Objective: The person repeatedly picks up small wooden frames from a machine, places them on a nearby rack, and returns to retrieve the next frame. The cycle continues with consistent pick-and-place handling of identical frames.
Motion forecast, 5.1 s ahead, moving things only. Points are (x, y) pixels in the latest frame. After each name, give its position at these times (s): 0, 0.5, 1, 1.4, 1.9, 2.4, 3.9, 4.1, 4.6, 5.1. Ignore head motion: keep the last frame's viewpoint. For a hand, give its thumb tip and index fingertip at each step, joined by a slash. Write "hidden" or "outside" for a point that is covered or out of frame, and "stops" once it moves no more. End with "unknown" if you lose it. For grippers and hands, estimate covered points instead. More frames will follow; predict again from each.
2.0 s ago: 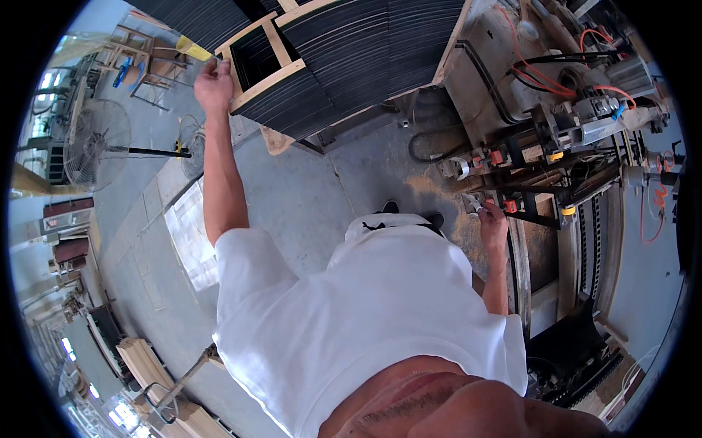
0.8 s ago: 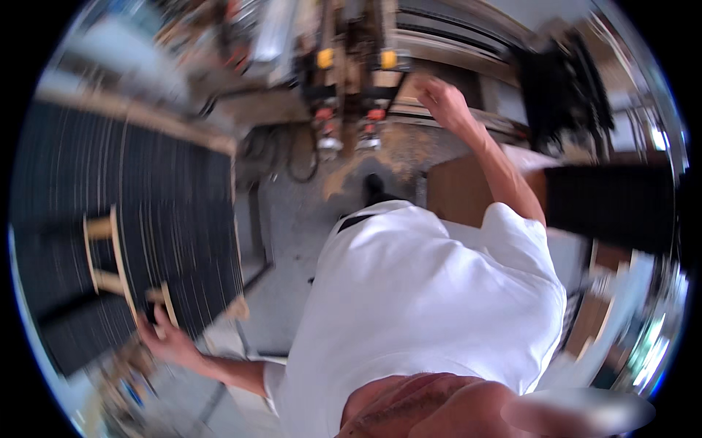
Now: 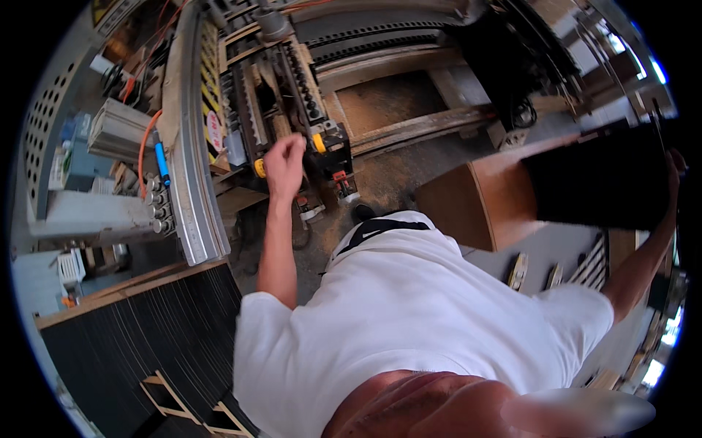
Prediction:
small wooden frame: (250, 42) (248, 43) (263, 117) (273, 204) (275, 234) (284, 249) (220, 415) (221, 420) (217, 426) (233, 431)
small wooden frame: (662, 137) (425, 26) (276, 80) (255, 71) (242, 45) (241, 43) hidden hidden hidden hidden
left hand: (301, 141)/(299, 138) (245, 55)/(253, 59) (282, 160)/(288, 160) (296, 242)/(301, 239) (297, 261)/(301, 259) (303, 266)/(308, 267) (227, 435)/(229, 432) (224, 434)/outside (242, 416)/(231, 414) (241, 373)/(239, 366)
right hand: (670, 154)/(672, 148) (440, 52)/(435, 38) (277, 91)/(269, 87) (257, 83)/(253, 84) (244, 57)/(241, 58) (244, 54)/(240, 57) (293, 234)/(287, 232) (313, 240)/(307, 234) (335, 239)/(330, 233) (386, 218)/(381, 206)

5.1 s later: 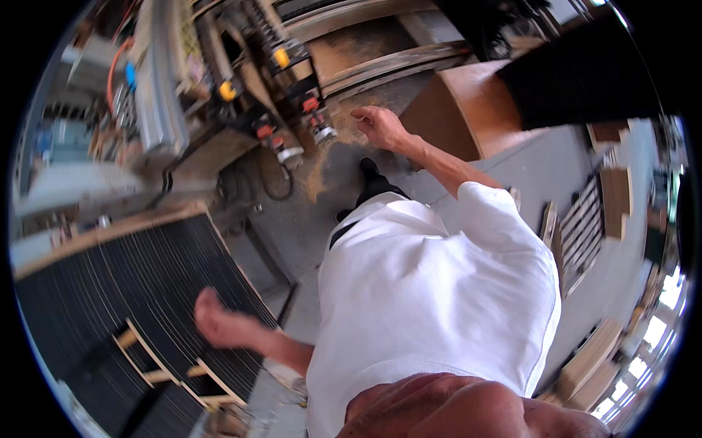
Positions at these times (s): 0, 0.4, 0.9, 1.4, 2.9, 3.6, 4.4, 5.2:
small wooden frame: hidden outside outside outside outside (223, 13) (259, 153) (273, 192)
small wooden frame: hidden hidden hidden hidden hidden outside (218, 7) outside
stack of black-edged frames: (576, 77) (576, 77) (572, 94) (558, 96) outside stops
left hand: (208, 300)/(207, 293) (364, 92)/(375, 103) (499, 49)/(494, 63) (509, 58)/(507, 65) (247, 47)/(253, 45) (219, 19)/(224, 19) (269, 173)/(275, 172) (285, 201)/(291, 200)
right hand: (361, 125)/(355, 115) (503, 138)/(501, 135) (551, 131)/(543, 124) (537, 132)/(533, 129) unknown

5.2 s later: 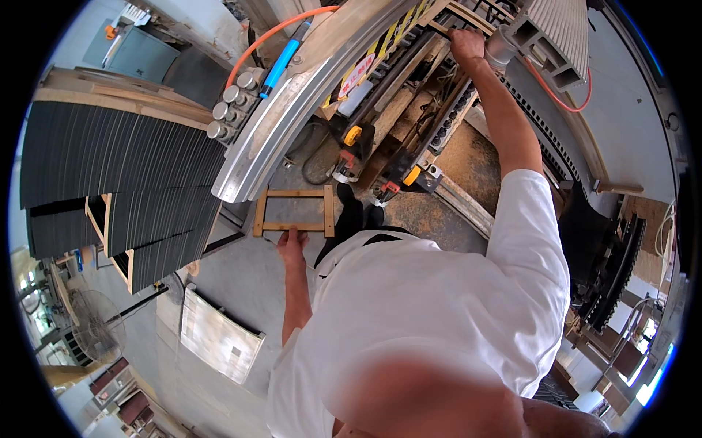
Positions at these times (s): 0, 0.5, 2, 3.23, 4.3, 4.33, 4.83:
small wooden frame: (294, 211) (278, 218) (115, 260) (120, 272) stops
small wooden frame: (463, 24) (458, 21) hidden (456, 44) (456, 41) (446, 37) (385, 152)
small wooden frame: hidden hidden hidden outside (526, 172) (522, 161) (440, 68)
left hand: (293, 226)/(297, 229) (281, 235)/(286, 237) (138, 261)/(127, 253) (334, 233)/(340, 227) (446, 35)/(449, 40) (443, 34)/(447, 38) (352, 175)/(358, 178)
right hand: (457, 40)/(451, 36) (454, 39)/(452, 38) (338, 240)/(339, 231) outside (508, 196)/(515, 187) (506, 190)/(514, 181) (424, 82)/(422, 71)

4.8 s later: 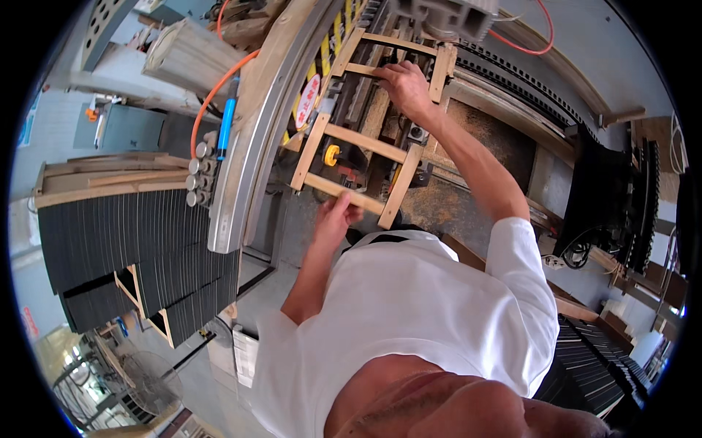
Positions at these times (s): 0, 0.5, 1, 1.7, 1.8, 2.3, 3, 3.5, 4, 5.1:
small wooden frame: (356, 170) (312, 218) (309, 220) (311, 229) (307, 231) (254, 277) (157, 310) (155, 327) stops
small wooden frame: (395, 64) (397, 43) (406, 8) (403, 8) (402, 7) (407, 1) hidden hidden hidden (405, 41)
left hand: (345, 194)/(352, 195) (316, 239)/(322, 241) (315, 237)/(322, 239) (320, 240)/(325, 243) (318, 243)/(324, 245) (266, 291)/(270, 286) (154, 328)/(159, 325) (174, 315)/(161, 314) (166, 317)/(158, 319) (354, 239)/(356, 229)
right hand: (385, 83)/(379, 72) (392, 58)/(381, 52) (402, 24)/(391, 21) (400, 25)/(391, 23) (402, 24)/(393, 23) (391, 13)/(388, 4) (332, 249)/(327, 239) (341, 250)/(339, 241) (366, 247)/(365, 236) (595, 411)/(612, 406)

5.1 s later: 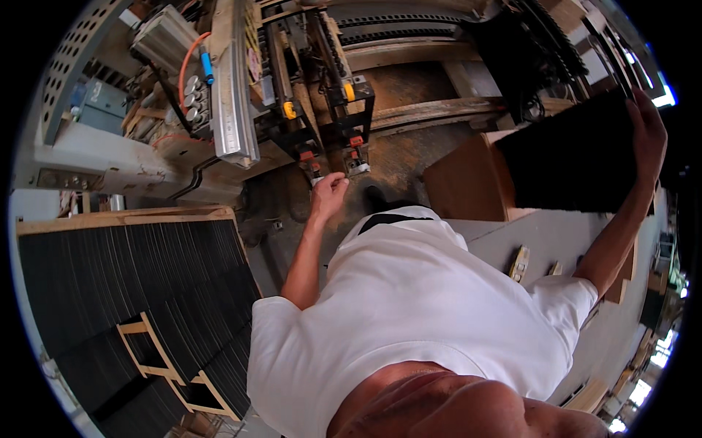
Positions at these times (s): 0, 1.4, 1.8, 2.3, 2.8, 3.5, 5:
small wooden frame: (294, 9) (310, 81) (300, 138) (295, 160) (301, 183) (260, 249) (144, 352)
small wooden frame: (610, 60) (300, 21) (283, 11) (274, 3) (275, 1) (268, 12) hidden
left hand: (347, 182)/(343, 177) (312, 123)/(320, 125) (312, 176)/(319, 175) (309, 187)/(316, 188) (315, 199)/(321, 201) (290, 264)/(290, 260) (156, 328)/(139, 333)
right hand: (631, 101)/(634, 87) (310, 48)/(301, 45) (297, 30)/(287, 31) (287, 22)/(283, 23) (283, 19)/(281, 21) (273, 11)/(265, 8) (360, 189)/(351, 183)

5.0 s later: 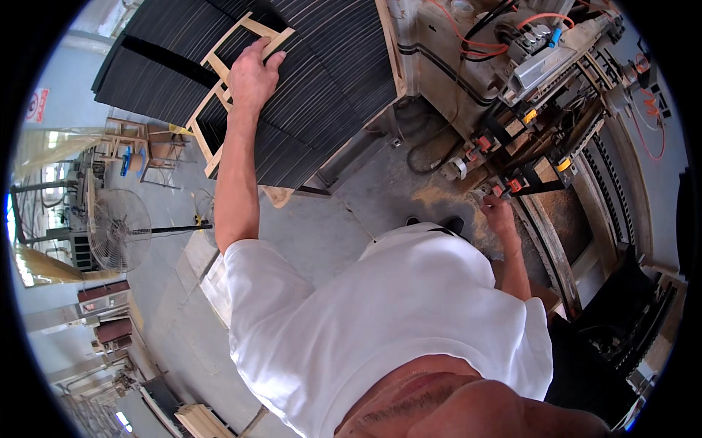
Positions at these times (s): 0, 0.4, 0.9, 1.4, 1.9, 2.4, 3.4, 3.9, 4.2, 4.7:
small wooden frame: hidden hidden (607, 86) (607, 86) (607, 86) (588, 92) (499, 138) (487, 147) (486, 151) (476, 156)
small wooden frame: hidden hidden hidden hidden (652, 204) (630, 173) (593, 85) (592, 77) stops
left hand: (283, 54)/(267, 38) (282, 64)/(263, 38) (453, 112)/(456, 105) (509, 183)/(514, 176) (583, 110)/(579, 118) (580, 91)/(580, 96) (462, 160)/(460, 166) (458, 170)/(458, 177) (460, 173)/(459, 179) (455, 180)/(452, 185)
right hand: (483, 208)/(485, 198) (505, 217)/(506, 206) (630, 364)/(637, 372) unknown

